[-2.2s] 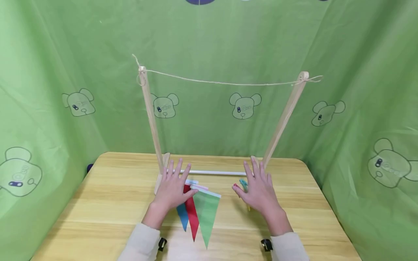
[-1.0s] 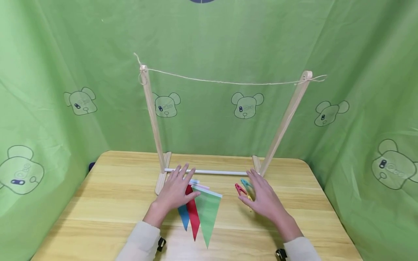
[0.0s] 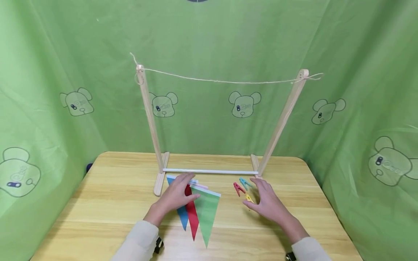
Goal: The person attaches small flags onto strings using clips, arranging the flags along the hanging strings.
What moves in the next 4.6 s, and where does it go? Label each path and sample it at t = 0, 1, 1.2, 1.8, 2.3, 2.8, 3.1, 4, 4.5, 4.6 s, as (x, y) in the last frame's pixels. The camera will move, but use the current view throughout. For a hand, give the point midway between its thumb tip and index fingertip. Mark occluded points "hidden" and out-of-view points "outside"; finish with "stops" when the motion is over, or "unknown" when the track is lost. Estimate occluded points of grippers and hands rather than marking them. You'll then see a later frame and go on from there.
right hand: (257, 188) (258, 197) (257, 198) (257, 201) (258, 203) stops

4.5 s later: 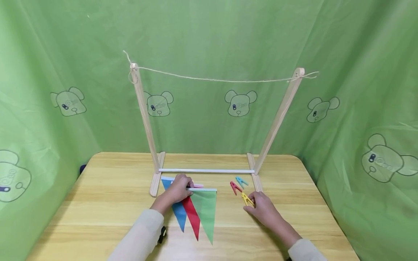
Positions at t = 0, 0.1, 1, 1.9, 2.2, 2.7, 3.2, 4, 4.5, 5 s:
green triangular flag: (206, 207) (206, 206) (207, 207) (205, 205) (206, 205) (205, 203) (205, 196) (209, 188) (212, 181) (216, 171)
yellow clothespin: (248, 200) (248, 200) (247, 201) (248, 196) (250, 192) (252, 186) (255, 180) (256, 165) (257, 155) (261, 146)
left hand: (204, 190) (203, 191) (205, 190) (207, 186) (208, 184) (209, 182) (208, 177) (212, 170) (215, 165) (220, 156)
right hand: (257, 203) (257, 203) (257, 203) (259, 196) (260, 193) (263, 186) (265, 180) (267, 165) (269, 155) (273, 147)

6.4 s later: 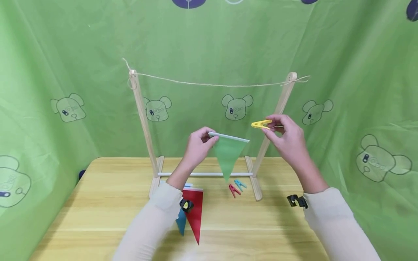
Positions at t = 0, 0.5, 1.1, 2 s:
green triangular flag: (228, 152) (231, 144) (240, 129) (255, 116)
yellow clothespin: (261, 125) (265, 113) (275, 96) (287, 75)
left hand: (228, 137) (230, 128) (238, 114) (249, 99)
right hand: (275, 125) (279, 113) (288, 96) (302, 75)

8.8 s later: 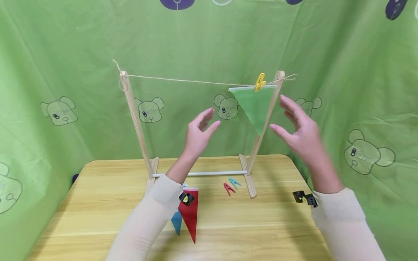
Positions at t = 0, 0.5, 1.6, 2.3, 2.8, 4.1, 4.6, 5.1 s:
left hand: (227, 115) (220, 132) (204, 167) (194, 182) (191, 185) (189, 187) stops
right hand: (284, 113) (273, 134) (250, 168) (242, 181) (239, 186) (237, 188) stops

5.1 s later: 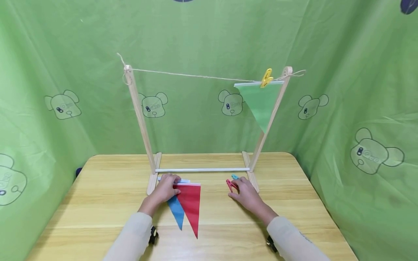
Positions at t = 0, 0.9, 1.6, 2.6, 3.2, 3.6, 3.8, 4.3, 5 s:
red triangular flag: (191, 202) (191, 202) (191, 203) (191, 204) (190, 201) (190, 200) (191, 199) (190, 196) (186, 193)
left hand: (192, 185) (192, 186) (192, 184) (191, 187) (191, 184) (191, 182) (191, 182) (191, 178) (189, 174)
right hand: (240, 186) (240, 187) (240, 188) (241, 189) (241, 188) (242, 189) (242, 189) (241, 186) (242, 178)

